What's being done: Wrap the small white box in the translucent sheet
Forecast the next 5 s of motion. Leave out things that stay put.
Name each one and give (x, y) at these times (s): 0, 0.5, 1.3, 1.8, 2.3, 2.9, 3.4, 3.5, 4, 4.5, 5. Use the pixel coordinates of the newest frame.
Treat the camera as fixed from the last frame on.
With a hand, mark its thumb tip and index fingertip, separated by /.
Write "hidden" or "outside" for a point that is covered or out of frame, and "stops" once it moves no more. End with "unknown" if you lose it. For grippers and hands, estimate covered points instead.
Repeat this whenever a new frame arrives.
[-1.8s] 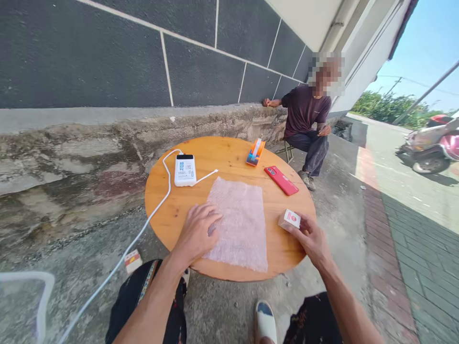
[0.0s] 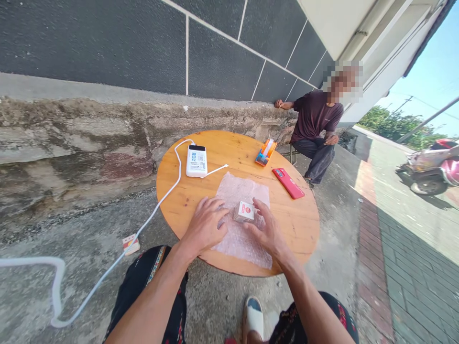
small white box with red logo: (245, 212) (244, 211) (244, 211) (247, 211) (246, 225) stops
translucent bubble wrap sheet: (242, 219) (242, 219) (244, 203) (246, 203) (246, 214) stops
left hand: (223, 223)/(232, 214) (225, 220)/(233, 212) (233, 213)/(233, 216) (234, 219)/(235, 223) (232, 222)/(235, 225) (235, 220)/(241, 216) (234, 221)/(241, 218) (234, 221)/(241, 218) (242, 222)/(242, 217) (238, 219)/(242, 220) (238, 220)/(240, 222)
right hand: (249, 222)/(255, 200) (248, 252)/(241, 255) (262, 209)/(257, 214) (253, 215)/(244, 208) (257, 215)/(248, 219) (258, 220)/(258, 224) (258, 218)/(259, 224) (258, 218)/(258, 224) (259, 228)/(258, 223) (255, 224)/(259, 228) (261, 223)/(260, 222)

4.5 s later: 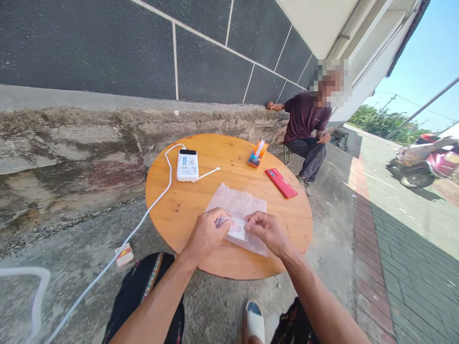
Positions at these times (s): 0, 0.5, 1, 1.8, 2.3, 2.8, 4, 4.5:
small white box with red logo: (237, 229) (238, 230) (233, 231) (241, 235) (240, 234) (239, 234) (241, 237) (244, 238)
translucent bubble wrap sheet: (237, 218) (238, 218) (237, 212) (242, 216) (242, 216) (245, 214) (251, 211) (252, 213)
left hand: (229, 222)/(233, 223) (229, 223)/(231, 225) (227, 220)/(227, 225) (215, 230)/(205, 232) (220, 222)/(211, 221) (228, 223)/(221, 229) (229, 226)/(229, 235) (230, 239)/(238, 229)
right hand: (246, 226)/(251, 230) (252, 224)/(252, 224) (241, 242)/(231, 234) (241, 240)/(236, 235) (243, 240)/(237, 235) (242, 240)/(236, 236) (240, 240)/(235, 234) (244, 240)/(242, 238)

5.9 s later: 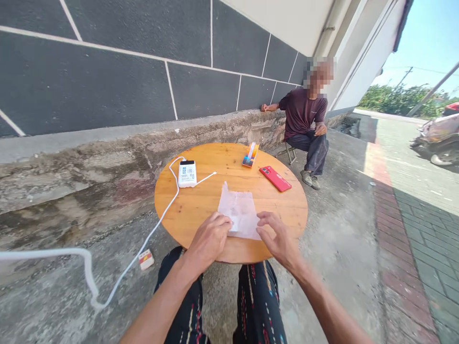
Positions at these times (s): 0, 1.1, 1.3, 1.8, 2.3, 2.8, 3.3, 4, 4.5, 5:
translucent bubble wrap sheet: (237, 212) (237, 213) (237, 214) (235, 211) (235, 209) (230, 208) stops
left hand: (225, 229)/(235, 230) (223, 230)/(235, 231) (224, 230)/(235, 232) (225, 229)/(235, 230) (226, 232)/(239, 228) (222, 232)/(233, 236) (223, 231)/(232, 231) (221, 233)/(230, 228) (225, 216)/(231, 213) (224, 212)/(231, 216)
right hand: (258, 232)/(257, 230) (245, 225)/(248, 232) (247, 227)/(253, 231) (242, 224)/(246, 227) (239, 218)/(240, 222) (232, 219)/(232, 214) (235, 230)/(231, 207) (235, 235)/(226, 215) (235, 234)/(227, 217) (235, 234)/(226, 221)

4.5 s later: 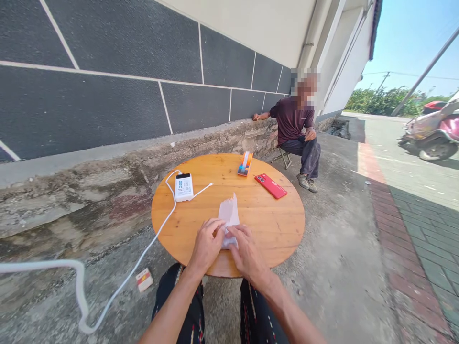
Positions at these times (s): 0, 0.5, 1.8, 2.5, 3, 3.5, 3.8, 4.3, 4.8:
left hand: (222, 228)/(228, 224) (221, 224)/(228, 227) (221, 224)/(219, 231) (223, 243)/(229, 236) (225, 241)/(228, 243) stops
right hand: (233, 246)/(224, 229) (233, 245)/(223, 232) (231, 244)/(224, 224) (228, 242)/(222, 230) (227, 245)/(223, 229) (234, 225)/(226, 219) (231, 211)/(220, 212) (230, 212)/(222, 214) (232, 212)/(231, 216)

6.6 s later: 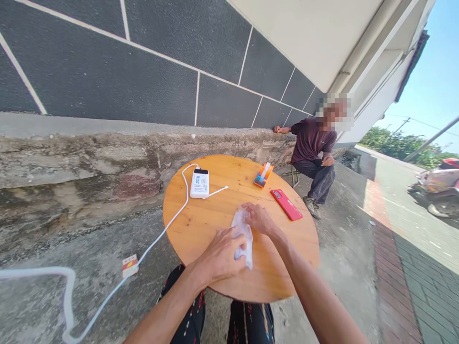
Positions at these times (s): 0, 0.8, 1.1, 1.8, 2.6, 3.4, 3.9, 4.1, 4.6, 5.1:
translucent bubble wrap sheet: (243, 237) (242, 236) (243, 237) (244, 236) (241, 240) (239, 245) stops
left hand: (241, 256)/(244, 252) (240, 257)/(244, 255) (240, 258)/(245, 254) (241, 258)/(246, 255) (237, 257)/(242, 244) (229, 238)/(235, 237) (234, 233)/(235, 241) (232, 232)/(235, 235) (231, 227)/(233, 225) (230, 225)/(233, 224)
right hand: (247, 219)/(242, 208) (250, 233)/(244, 235) (254, 235)/(247, 236) (246, 263)/(243, 246) unknown

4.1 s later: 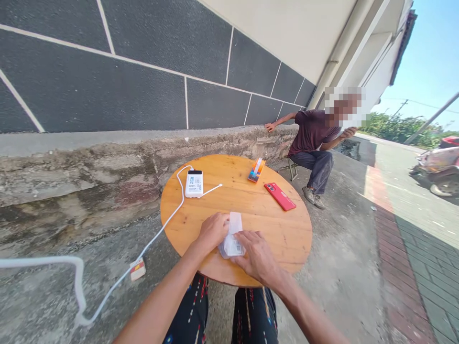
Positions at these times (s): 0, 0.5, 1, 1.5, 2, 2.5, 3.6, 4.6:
small white box with red logo: (234, 247) (233, 245) (234, 245) (232, 241) (233, 243) (232, 237) (227, 250) (227, 249)
translucent bubble wrap sheet: (232, 238) (232, 235) (232, 236) (231, 234) (231, 238) (230, 234) (226, 247) (226, 249)
left hand: (225, 225)/(229, 227) (225, 220)/(227, 219) (224, 219)/(227, 218) (222, 220)/(227, 216) (225, 224)/(224, 231) (222, 225)/(221, 228) (224, 253)/(225, 238) (222, 257)/(226, 239)
right hand: (234, 258)/(232, 240) (234, 258)/(233, 242) (235, 258)/(234, 241) (234, 249)/(232, 234) (233, 254)/(232, 238) (233, 242)/(232, 235) (230, 247)/(231, 248) (236, 236)/(234, 236)

